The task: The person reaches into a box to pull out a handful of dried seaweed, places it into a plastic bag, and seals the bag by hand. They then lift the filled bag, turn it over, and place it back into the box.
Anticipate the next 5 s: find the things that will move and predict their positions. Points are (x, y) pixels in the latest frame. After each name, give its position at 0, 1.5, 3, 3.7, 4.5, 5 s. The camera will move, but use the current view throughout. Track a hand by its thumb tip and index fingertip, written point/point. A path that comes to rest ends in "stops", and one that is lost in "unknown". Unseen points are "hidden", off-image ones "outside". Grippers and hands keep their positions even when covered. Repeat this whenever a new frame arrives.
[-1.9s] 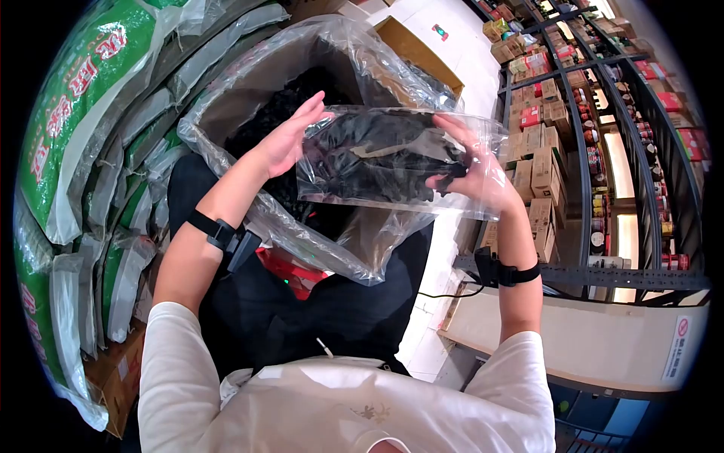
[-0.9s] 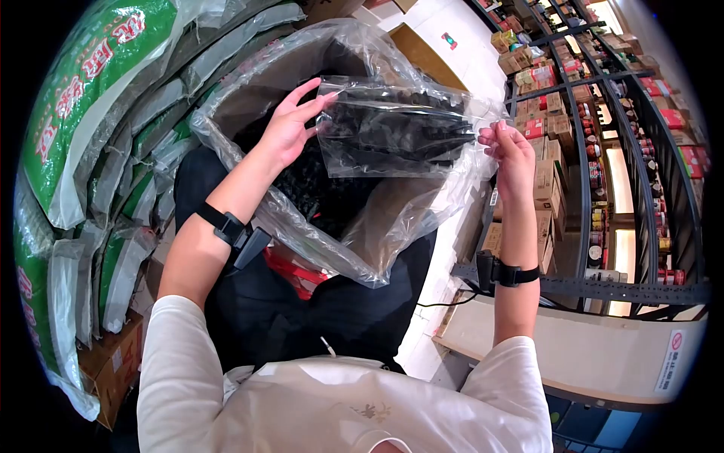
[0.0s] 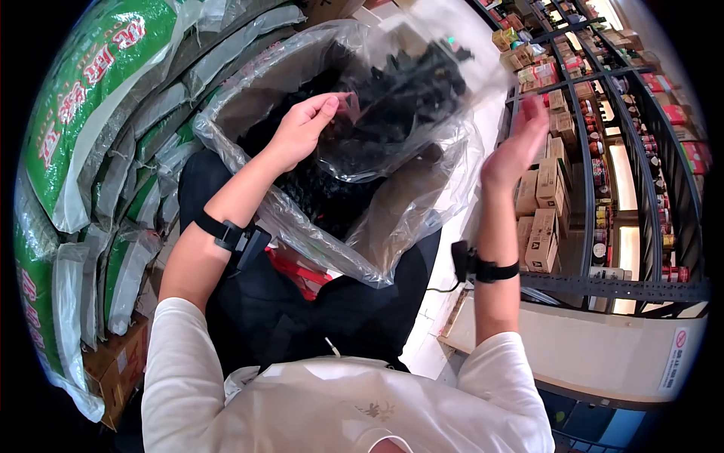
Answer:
clear zip bag of dried seaweed: (398, 104) (414, 130) (421, 119) (421, 133) (411, 164) (399, 172)
left hand: (336, 98)/(350, 95) (386, 182)/(386, 140) (375, 166)/(377, 109) (387, 164)/(387, 103) (368, 159)/(374, 124) (397, 122)/(389, 108)
right hand: (544, 116)/(530, 93) (425, 176)/(435, 121) (419, 193)/(417, 161) (431, 176)/(433, 154) (459, 180)/(466, 132) (537, 183)/(520, 158)

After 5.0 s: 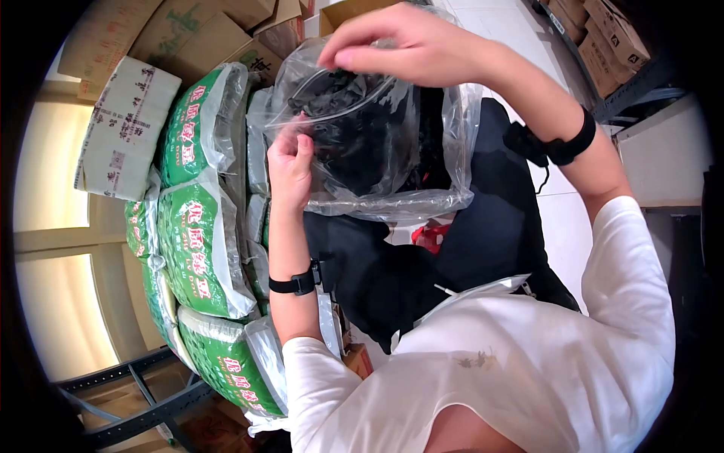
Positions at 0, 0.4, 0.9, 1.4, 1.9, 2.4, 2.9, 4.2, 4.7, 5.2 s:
clear zip bag of dried seaweed: (353, 134) (375, 154) (364, 153) (362, 156) (369, 162) (354, 154) (366, 151) (369, 167) (368, 160) (365, 148)
left hand: (297, 129)/(306, 113) (355, 154)/(347, 146) (347, 149)/(344, 136) (344, 155)/(338, 143) (354, 157)/(351, 146) (334, 148)/(332, 135) (358, 140)/(354, 125) (356, 155)/(351, 139) (351, 146)/(346, 131) (345, 135)/(343, 122)
right hand: (343, 61)/(331, 60) (353, 144)/(365, 150) (386, 138)/(362, 122) (367, 134)/(361, 121) (369, 155)/(363, 153) (368, 124)/(357, 111) (396, 126)/(383, 115) (377, 163)/(362, 152) (369, 153)/(345, 145) (375, 126)/(357, 101)

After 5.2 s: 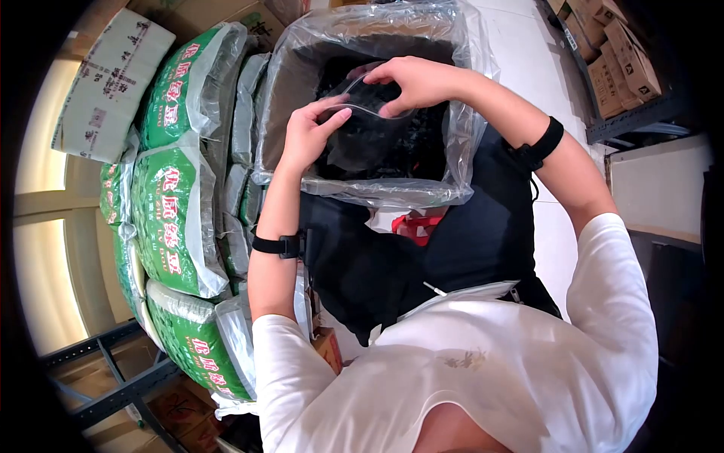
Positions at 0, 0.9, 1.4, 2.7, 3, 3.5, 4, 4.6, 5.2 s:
clear zip bag of dried seaweed: (366, 127) (349, 143) (340, 143) (341, 136) (343, 136) (342, 133) (338, 137) stops
handful of dried seaweed: hidden hidden hidden hidden (405, 120) (347, 61) (320, 118) (318, 133) hidden
left hand: (348, 111)/(346, 97) (327, 141)/(326, 130) (318, 149)/(315, 135) (318, 149)/(314, 125) (318, 148)/(313, 126) stops
right hand: (382, 105)/(366, 76) (353, 166)/(334, 135) (337, 150)/(334, 129) (384, 151)/(395, 126) (397, 135)/(395, 120) (337, 76)/(330, 67) (329, 131)/(318, 108) (325, 131)/(320, 120) (340, 145)/(335, 132)

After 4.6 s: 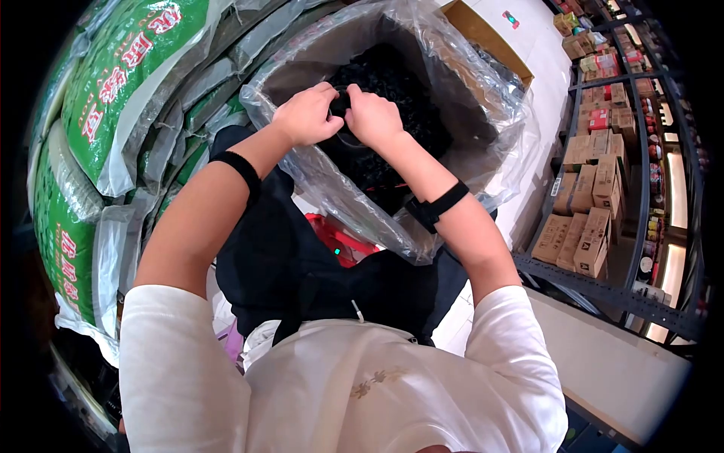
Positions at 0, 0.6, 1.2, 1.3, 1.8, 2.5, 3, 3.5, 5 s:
clear zip bag of dried seaweed: (353, 125) (353, 122) (356, 119) (362, 121) (360, 100) (362, 99) (363, 104) (360, 101) (353, 111)
small clump of dried seaweed: hidden hidden hidden hidden hidden (372, 149) (442, 95) (386, 90) hidden
left hand: (334, 117)/(333, 95) (335, 117)/(337, 93) (356, 132)/(338, 92) (355, 138)/(339, 92) (343, 99)/(329, 92) (344, 92)/(329, 94) (355, 107)/(331, 83) (354, 122)/(337, 83) (359, 131)/(342, 85)
right hand: (349, 109)/(354, 95) (348, 131)/(351, 114) (355, 130)/(354, 114) (376, 102)/(370, 95) (386, 141)/(399, 136) (370, 155)/(371, 141) (433, 100)/(440, 92) (386, 98)/(386, 80) (350, 120)/(341, 104)

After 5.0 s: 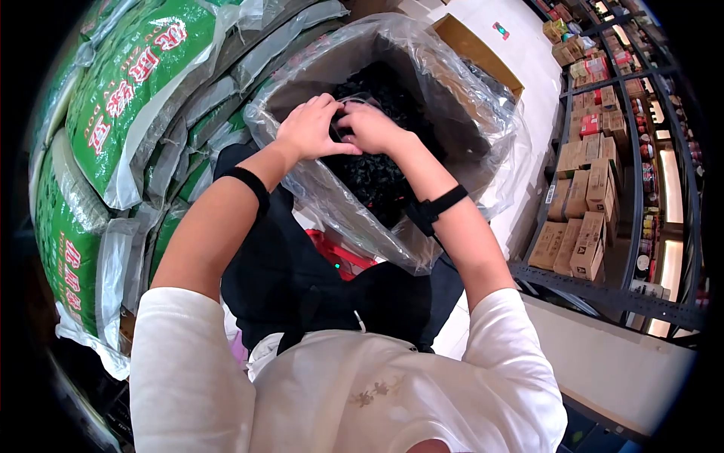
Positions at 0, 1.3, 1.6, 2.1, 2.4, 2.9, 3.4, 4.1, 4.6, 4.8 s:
clear zip bag of dried seaweed: (352, 129) (382, 158) (395, 172) (395, 178) (392, 180) (397, 191) stops
left hand: (358, 149)/(341, 105) (374, 162)/(396, 125) (402, 180)/(411, 155) (397, 185)/(415, 160) (396, 186)/(413, 165) (401, 183)/(402, 177) (398, 184)/(400, 180) (400, 179)/(398, 177) (394, 176)/(393, 174) (397, 184)/(395, 180)
right hand: (348, 138)/(340, 123) (400, 163)/(409, 159) (411, 179)/(418, 177) (409, 183)/(420, 168) (410, 186)/(417, 167) (407, 188)/(421, 183) (405, 188)/(413, 176) (406, 185)/(411, 184) (409, 183)/(414, 180) (404, 188)/(408, 185)

